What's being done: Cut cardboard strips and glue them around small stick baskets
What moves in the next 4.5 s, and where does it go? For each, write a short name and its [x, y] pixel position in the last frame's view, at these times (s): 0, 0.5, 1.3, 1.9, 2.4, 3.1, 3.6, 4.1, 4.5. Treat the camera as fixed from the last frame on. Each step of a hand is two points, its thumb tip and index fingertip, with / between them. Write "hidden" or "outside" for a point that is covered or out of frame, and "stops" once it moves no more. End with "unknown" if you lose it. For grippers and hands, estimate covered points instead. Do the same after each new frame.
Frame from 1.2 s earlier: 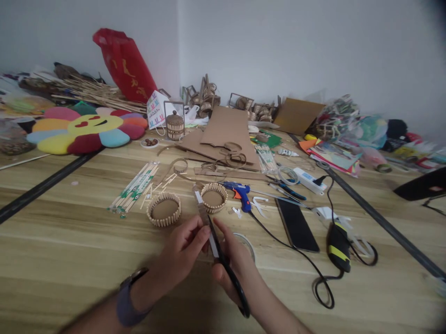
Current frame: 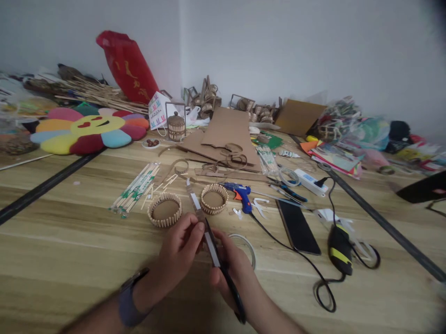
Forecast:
black scissors: [221, 264] [222, 266] [220, 266] [222, 267] [222, 269] [238, 246] [222, 259] [224, 253] [258, 231]
cardboard strip with white tape patches: [206, 230] [206, 230] [206, 232] [208, 234] [210, 236] [206, 229] [197, 222] [183, 207] [183, 206]
left hand: [207, 223]/[198, 238] [207, 224]/[199, 239] [209, 224]/[198, 240] [211, 226]/[200, 242] [213, 229]/[203, 245] [206, 227]/[197, 245] [201, 211]/[194, 225] [181, 195]/[181, 195] [175, 192]/[165, 194]
right hand: [205, 279]/[203, 231] [201, 282]/[202, 233] [187, 285]/[202, 227] [203, 271]/[202, 228] [205, 265]/[205, 226] [214, 238]/[217, 225] [203, 266]/[201, 248] [205, 256]/[206, 240] [245, 227]/[235, 213]

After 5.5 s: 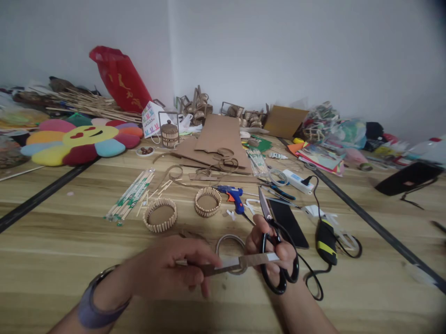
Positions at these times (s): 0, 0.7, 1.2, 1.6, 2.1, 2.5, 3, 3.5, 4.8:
black scissors: [274, 241] [215, 252] [220, 246] [224, 246] [219, 256] [214, 256] stops
cardboard strip with white tape patches: [226, 266] [195, 227] [191, 220] [199, 225] [191, 222] stops
left hand: [211, 280]/[224, 276] [198, 216]/[192, 187] [195, 215]/[191, 191] [205, 235]/[208, 219] [191, 220]/[188, 201] [192, 221]/[186, 195] [195, 224]/[189, 196] stops
right hand: [281, 250]/[257, 235] [194, 260]/[199, 238] [201, 241]/[205, 231] [206, 240]/[205, 225] [197, 257]/[198, 231] [194, 263]/[192, 238] [194, 266]/[192, 246] [197, 267]/[191, 250] [194, 273]/[195, 258]

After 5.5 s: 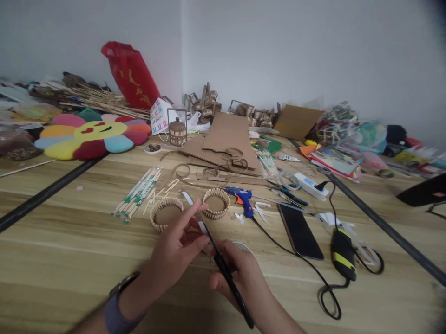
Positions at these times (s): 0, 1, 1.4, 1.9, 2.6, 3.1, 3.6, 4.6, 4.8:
cardboard strip with white tape patches: [202, 226] [202, 230] [204, 232] [205, 232] [206, 237] [202, 235] [204, 238] stops
left hand: [206, 234]/[202, 201] [201, 225]/[198, 204] [205, 229]/[203, 205] [207, 232]/[203, 203] [206, 229]/[200, 200] [197, 217]/[189, 198] [200, 219]/[183, 193] [206, 224]/[193, 198] [205, 224]/[193, 199]
right hand: [207, 287]/[207, 257] [196, 284]/[205, 257] [201, 284]/[208, 260] [200, 284]/[207, 261] [197, 281]/[206, 264] [193, 284]/[203, 255] [194, 283]/[199, 251] [195, 284]/[199, 244] [194, 280]/[199, 244]

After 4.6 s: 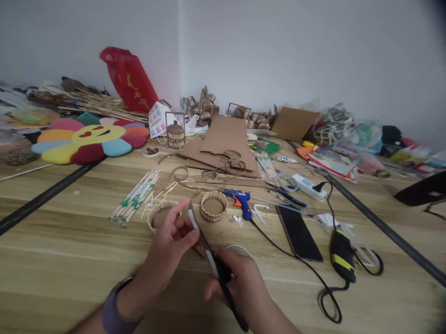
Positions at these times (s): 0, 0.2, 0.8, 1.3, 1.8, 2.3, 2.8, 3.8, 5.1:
black scissors: [220, 269] [219, 269] [213, 263] [216, 264] stops
cardboard strip with white tape patches: [203, 243] [203, 243] [198, 241] [202, 245] [202, 247] [206, 252] [206, 252] [209, 256] [210, 261]
left hand: [203, 227]/[190, 201] [202, 228]/[191, 202] [195, 219]/[184, 200] [198, 223]/[188, 204] [201, 225]/[190, 206] [204, 229]/[194, 210] [200, 221]/[197, 213] [205, 226]/[199, 238] [206, 231]/[198, 241]
right hand: [192, 290]/[197, 248] [191, 285]/[196, 248] [216, 278]/[198, 254] [217, 272]/[200, 254] [216, 271]/[203, 257] [212, 266]/[202, 258] [212, 268]/[201, 260] [215, 268]/[206, 264] [214, 267]/[201, 257]

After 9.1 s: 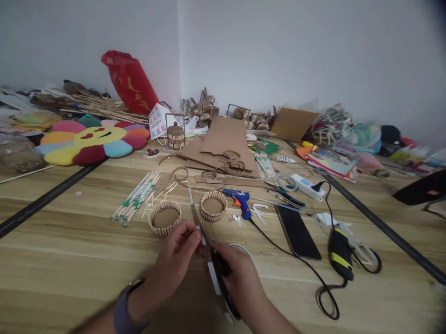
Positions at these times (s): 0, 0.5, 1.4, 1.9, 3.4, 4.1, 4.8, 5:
left hand: [205, 229]/[197, 244] [209, 233]/[201, 246] [206, 234]/[200, 246] [205, 232]/[200, 244] [204, 234]/[198, 245] [196, 227]/[194, 238] stops
right hand: [209, 264]/[202, 261] [210, 264]/[202, 262] [212, 269]/[202, 262] [209, 268]/[203, 266] [207, 271]/[199, 261] [206, 277]/[196, 259] [205, 272]/[199, 261] [206, 273]/[197, 258]

